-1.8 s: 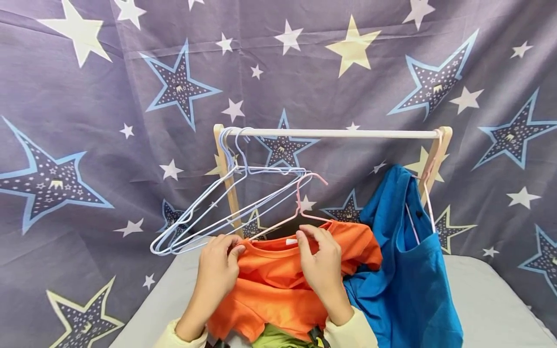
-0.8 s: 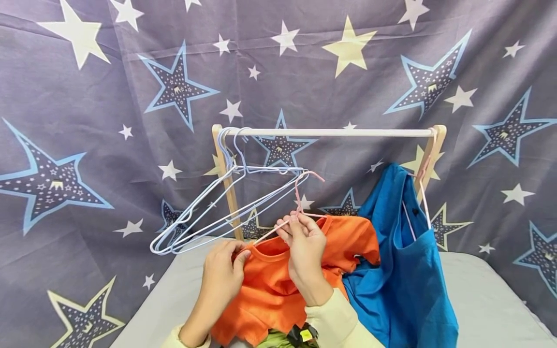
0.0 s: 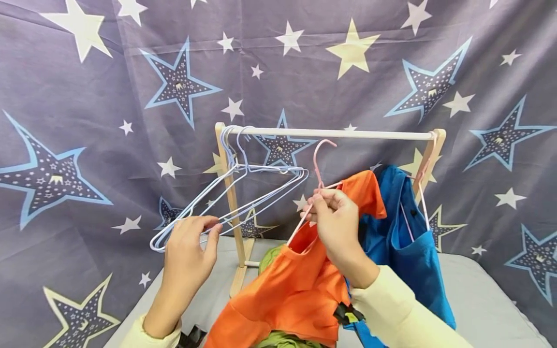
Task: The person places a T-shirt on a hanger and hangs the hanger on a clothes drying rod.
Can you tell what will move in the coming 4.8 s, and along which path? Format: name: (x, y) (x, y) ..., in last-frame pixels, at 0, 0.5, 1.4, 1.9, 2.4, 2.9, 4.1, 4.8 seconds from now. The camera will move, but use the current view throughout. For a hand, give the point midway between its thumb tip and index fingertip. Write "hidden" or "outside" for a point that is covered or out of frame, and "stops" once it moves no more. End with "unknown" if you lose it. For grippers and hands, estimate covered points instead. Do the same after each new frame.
orange T-shirt: (300, 285) (325, 278) (393, 260) (394, 266) (395, 270) (394, 270) (387, 255) (387, 255)
pink hanger: (322, 190) (351, 168) (407, 156) (407, 164) (413, 172) (413, 191) (407, 179) (407, 179)
light blue wire hanger: (248, 184) (248, 184) (248, 184) (248, 184) (250, 185) (253, 187) (260, 176) (269, 207)
left hand: (213, 222) (202, 210) (206, 206) (204, 207) (211, 210) (213, 211) (217, 207) (226, 238)
right hand: (305, 193) (336, 168) (391, 160) (398, 172) (402, 182) (394, 171) (324, 194) (315, 221)

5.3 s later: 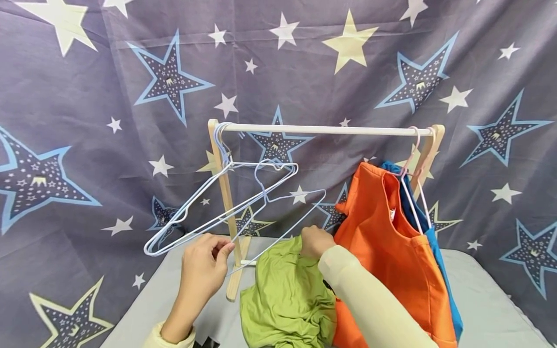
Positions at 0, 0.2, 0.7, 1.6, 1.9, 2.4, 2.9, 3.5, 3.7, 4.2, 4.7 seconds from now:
light blue wire hanger: (267, 214) (267, 214) (263, 215) (257, 212) (254, 210) (254, 211) (253, 211) (255, 211) (256, 212) (261, 213) (261, 217)
green T-shirt: (287, 292) (287, 292) (284, 292) (284, 292) (283, 292) (286, 291) (288, 292) (290, 293) (291, 293) (296, 286) (298, 283)
left hand: (226, 243) (227, 244) (223, 243) (218, 241) (216, 240) (215, 240) (214, 240) (214, 240) (215, 241) (215, 243) (214, 247)
right hand: (298, 248) (291, 253) (289, 261) (297, 264) (268, 251) (283, 252) unknown

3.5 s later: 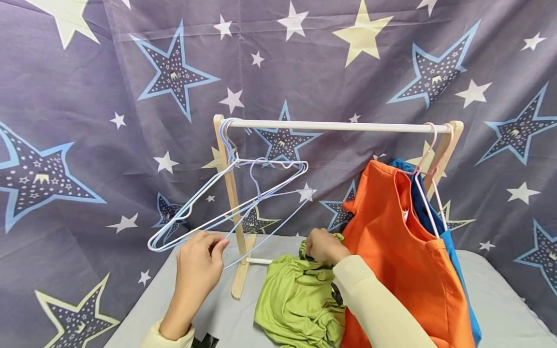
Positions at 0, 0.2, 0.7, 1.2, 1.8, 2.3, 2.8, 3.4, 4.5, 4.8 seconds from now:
light blue wire hanger: (261, 210) (263, 211) (268, 212) (269, 217) (273, 217) (274, 218) (275, 220) (266, 219) (278, 226) (276, 221)
green T-shirt: (298, 295) (299, 295) (305, 287) (307, 285) (306, 284) (304, 283) stops
right hand: (309, 248) (310, 239) (322, 212) (326, 202) (321, 199) (315, 199) (314, 202) (313, 205) (299, 219) (308, 211)

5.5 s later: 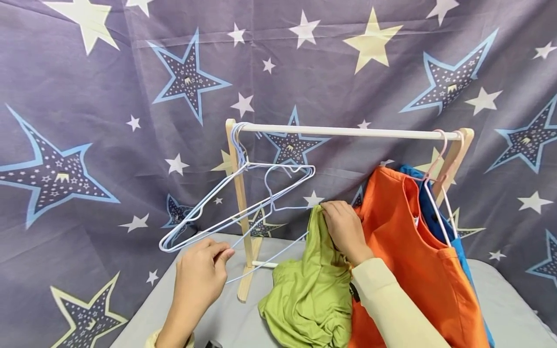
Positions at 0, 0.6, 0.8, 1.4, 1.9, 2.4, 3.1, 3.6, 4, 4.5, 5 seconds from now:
light blue wire hanger: (274, 221) (274, 223) (279, 227) (287, 230) (293, 227) (298, 226) (309, 213) (315, 205) (320, 203) (328, 200) (335, 199)
green T-shirt: (312, 285) (312, 286) (311, 288) (311, 289) (311, 287) (311, 286) (315, 283) (315, 282) (313, 282) (308, 281) (286, 276)
left hand: (226, 250) (223, 249) (226, 250) (236, 250) (241, 243) (246, 238) (282, 273) (292, 258) (282, 272) (267, 259) (233, 240)
right hand: (316, 206) (310, 212) (308, 217) (307, 221) (303, 217) (302, 216) (318, 203) (323, 197) (326, 197) (334, 198) (342, 205)

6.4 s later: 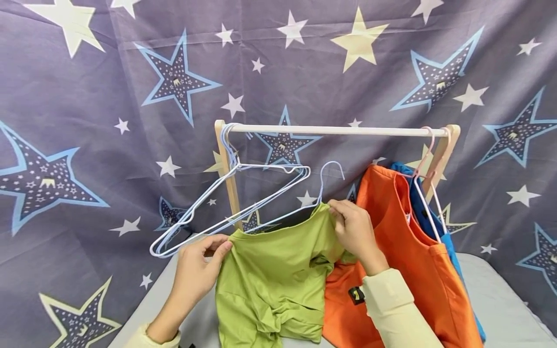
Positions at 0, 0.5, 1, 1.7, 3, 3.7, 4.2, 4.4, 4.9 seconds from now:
light blue wire hanger: (318, 204) (315, 204) (310, 206) (289, 214) (270, 213) (279, 218) (286, 214) (289, 213) (298, 209)
left hand: (225, 240) (231, 229) (239, 229) (253, 227) (232, 225) (240, 228) (232, 233) (230, 235) (226, 236)
right hand: (322, 206) (318, 207) (314, 207) (296, 215) (310, 219) (294, 220) (301, 217) (302, 216) (311, 212)

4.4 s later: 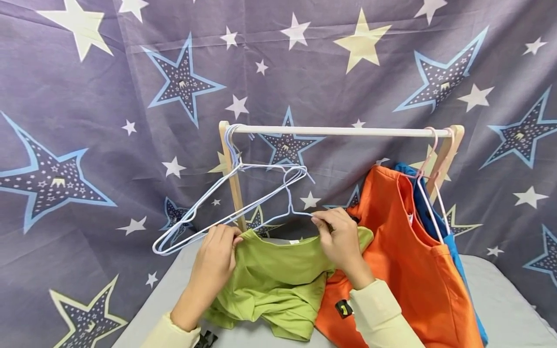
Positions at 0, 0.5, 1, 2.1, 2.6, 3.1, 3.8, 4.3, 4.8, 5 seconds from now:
light blue wire hanger: (292, 213) (301, 209) (303, 211) (291, 211) (295, 209) (299, 206) (298, 205) (298, 206) (302, 205) (305, 203)
left hand: (233, 234) (229, 236) (233, 238) (218, 238) (225, 238) (231, 235) (232, 239) (242, 251) (245, 253) (239, 250)
right hand: (305, 216) (314, 213) (315, 214) (325, 219) (316, 211) (287, 215) (280, 208) (277, 210) (284, 211) (287, 209)

